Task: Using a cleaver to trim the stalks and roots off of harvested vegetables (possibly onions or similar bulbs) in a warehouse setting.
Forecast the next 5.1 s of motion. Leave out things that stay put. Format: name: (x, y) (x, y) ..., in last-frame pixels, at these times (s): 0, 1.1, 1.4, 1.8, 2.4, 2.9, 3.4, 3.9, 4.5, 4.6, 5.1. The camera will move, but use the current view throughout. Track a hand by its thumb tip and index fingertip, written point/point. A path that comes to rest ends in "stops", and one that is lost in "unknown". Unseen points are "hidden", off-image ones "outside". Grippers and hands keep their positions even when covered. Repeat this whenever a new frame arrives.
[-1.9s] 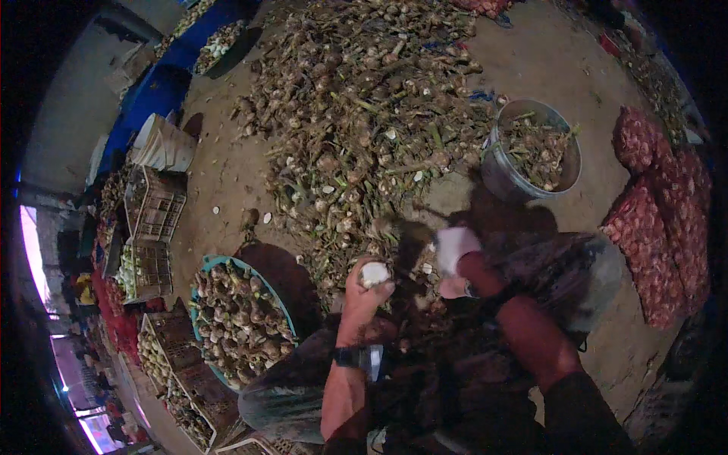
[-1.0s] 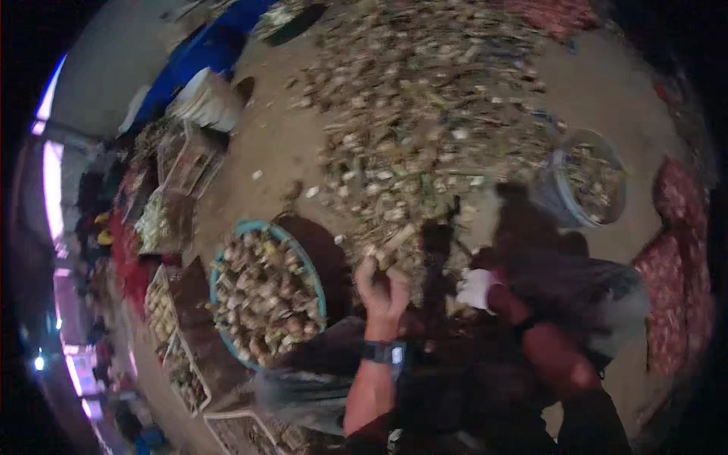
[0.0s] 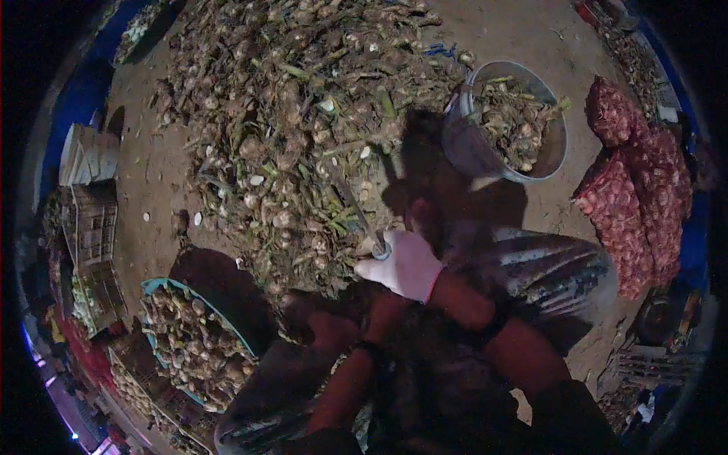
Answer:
steel cleaver: (357, 212) (349, 230) (327, 316) (334, 293) (322, 324) (349, 250) (369, 241) (335, 228) (356, 247) (353, 247) (354, 218)
garlic bulb with stalk: hidden (325, 294) (315, 293) (320, 291) (313, 301) (281, 303) (244, 322) hidden hidden hidden hidden
left hand: (382, 298)/(378, 283) (354, 302)/(321, 276) (339, 309)/(302, 282) (346, 317)/(313, 284) (337, 326)/(296, 292) (293, 314)/(273, 285) (259, 329)/(244, 315) (252, 325)/(247, 316) (381, 321)/(376, 309) (357, 309)/(342, 291) (322, 282)/(290, 257)
right hand: (360, 269)/(368, 250) (357, 292)/(361, 288) (375, 310)/(373, 295) (382, 278)/(383, 267) (370, 310)/(366, 299) (360, 306)/(364, 286) (390, 292)/(392, 284) (340, 282)/(345, 272) (354, 277)/(361, 264) (342, 282)/(348, 268) (343, 270)/(340, 274)

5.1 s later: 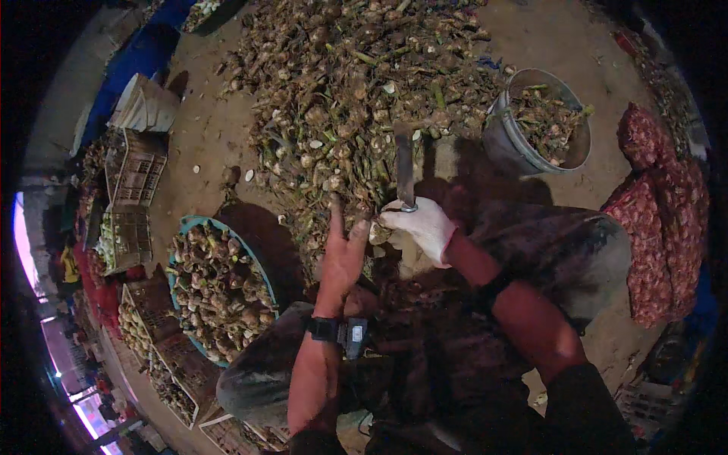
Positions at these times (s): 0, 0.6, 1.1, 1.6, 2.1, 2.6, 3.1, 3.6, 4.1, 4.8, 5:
steel cleaver: (405, 171) (389, 185) (359, 272) (363, 265) (381, 203) (415, 208) (376, 190) (394, 205) (401, 196) (425, 185) (427, 187)
garlic bulb with stalk: (362, 227) (361, 251) (359, 245) (355, 247) (331, 243) (307, 248) hidden hidden hidden hidden hidden
left hand: (367, 222)/(340, 203) (388, 266)/(368, 235) (366, 286)/(362, 273) (371, 265)/(361, 249) (344, 242)/(333, 231) (294, 250)/(304, 236) (259, 271)/(260, 262) (401, 315)/(401, 311) (390, 260)/(391, 243) (355, 328)/(351, 317) (368, 278)/(361, 266)
right hand: (388, 214)/(384, 219) (388, 239)/(396, 236) (407, 267)/(402, 256) (409, 256)/(407, 247) (392, 252)/(398, 241) (425, 266)/(427, 258) (385, 243)/(392, 232) (391, 237)/(401, 228) (392, 228)/(399, 220) (412, 218)/(420, 205) (411, 227)/(425, 218)

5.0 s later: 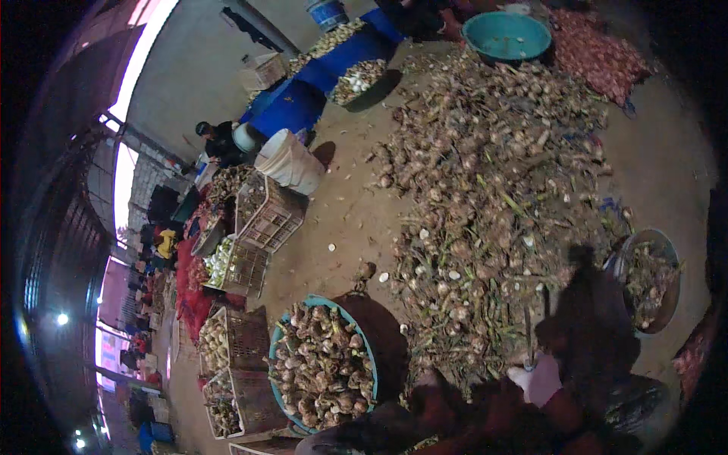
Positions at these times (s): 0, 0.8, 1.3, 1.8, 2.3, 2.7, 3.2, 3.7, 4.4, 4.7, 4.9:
steel cleaver: (529, 339) (500, 342) (504, 340) (508, 341) (502, 337) (505, 329) (546, 325) (475, 365) (459, 388) (459, 383) (524, 328)
garlic bulb with stalk: hidden hidden hidden hidden hidden (503, 341) (500, 359) (463, 373) (456, 369) (456, 370) (445, 385)
left hand: (455, 399)/(453, 388) (476, 363)/(473, 352) (472, 363)/(466, 354) (487, 365)/(484, 355) (499, 358)/(497, 348) (506, 353)/(504, 336) (502, 376)/(493, 344) (469, 387)/(466, 366) (465, 386)/(454, 360) (465, 392)/(456, 371) (462, 398)/(455, 366)
right hand: (507, 372)/(520, 364) (497, 373)/(509, 367) (504, 373)/(517, 367) (502, 374)/(518, 368) (500, 373)/(515, 369) (504, 364)/(515, 357) (520, 359)/(515, 347) (496, 385)/(507, 378) (497, 387)/(499, 382) (495, 383)/(496, 374) (529, 359)/(533, 354)

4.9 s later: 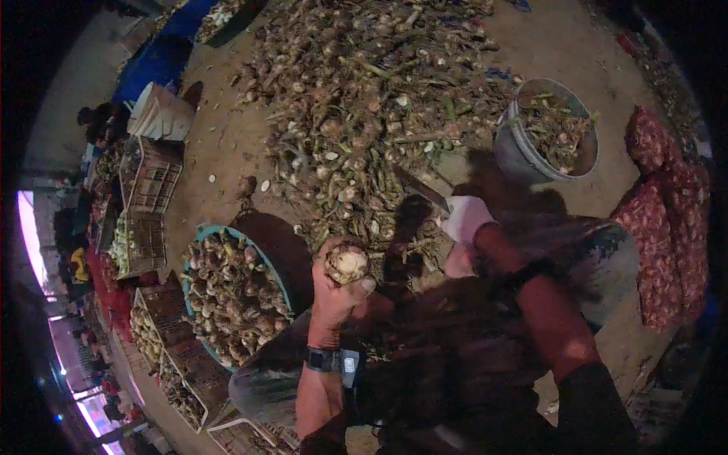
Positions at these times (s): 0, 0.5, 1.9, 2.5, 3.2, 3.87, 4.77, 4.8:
steel cleaver: (423, 191) (360, 274) (380, 234) (394, 215) (421, 190) (416, 206) (418, 200) (412, 202)
garlic bulb with stalk: (347, 263) (354, 245) (316, 238) (245, 287) hidden hidden hidden hidden
left hand: (372, 272)/(351, 238) (368, 285)/(346, 251) (322, 237)/(323, 230) (228, 292)/(228, 283) (391, 263)/(386, 255) (413, 259)/(402, 248) (354, 264)/(343, 267) (354, 264)/(341, 268)
right hand: (439, 223)/(443, 218) (410, 271)/(410, 259) (374, 271)/(379, 260) (382, 264)/(386, 257) (412, 219)/(418, 219) (416, 242)/(426, 240) (410, 237)/(424, 230) (409, 240)/(422, 233)

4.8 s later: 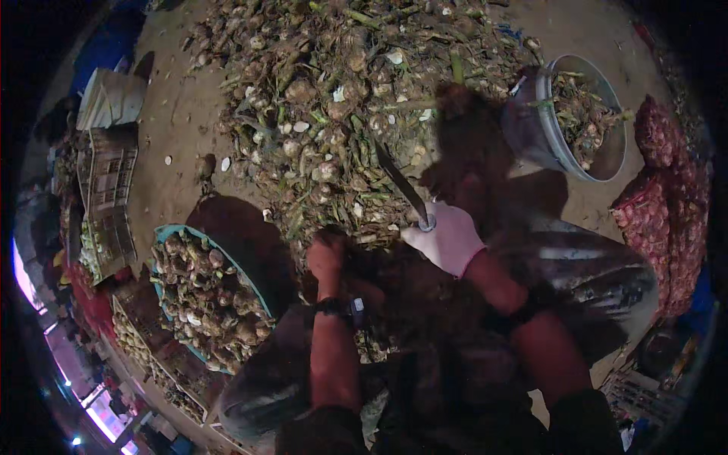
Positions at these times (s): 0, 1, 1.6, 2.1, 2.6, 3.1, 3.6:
steel cleaver: (402, 183) (445, 167) (340, 290) (352, 278) (389, 214) (361, 236) (364, 214)
garlic bulb with stalk: (331, 237) (367, 245) (332, 262) (334, 272) (298, 273) (268, 301) (174, 351)
left hand: (329, 242)/(315, 246) (391, 268)/(358, 217) (366, 293)/(319, 246) (366, 309)/(328, 259) (329, 284)/(290, 253) (259, 318)/(262, 272) (194, 319)/(187, 322)
right hand: (399, 235)/(414, 222) (388, 247)/(375, 221) (404, 278)/(403, 263) (406, 258)/(404, 246) (388, 271)/(390, 254) (380, 283)/(381, 272) (370, 247)/(380, 238)

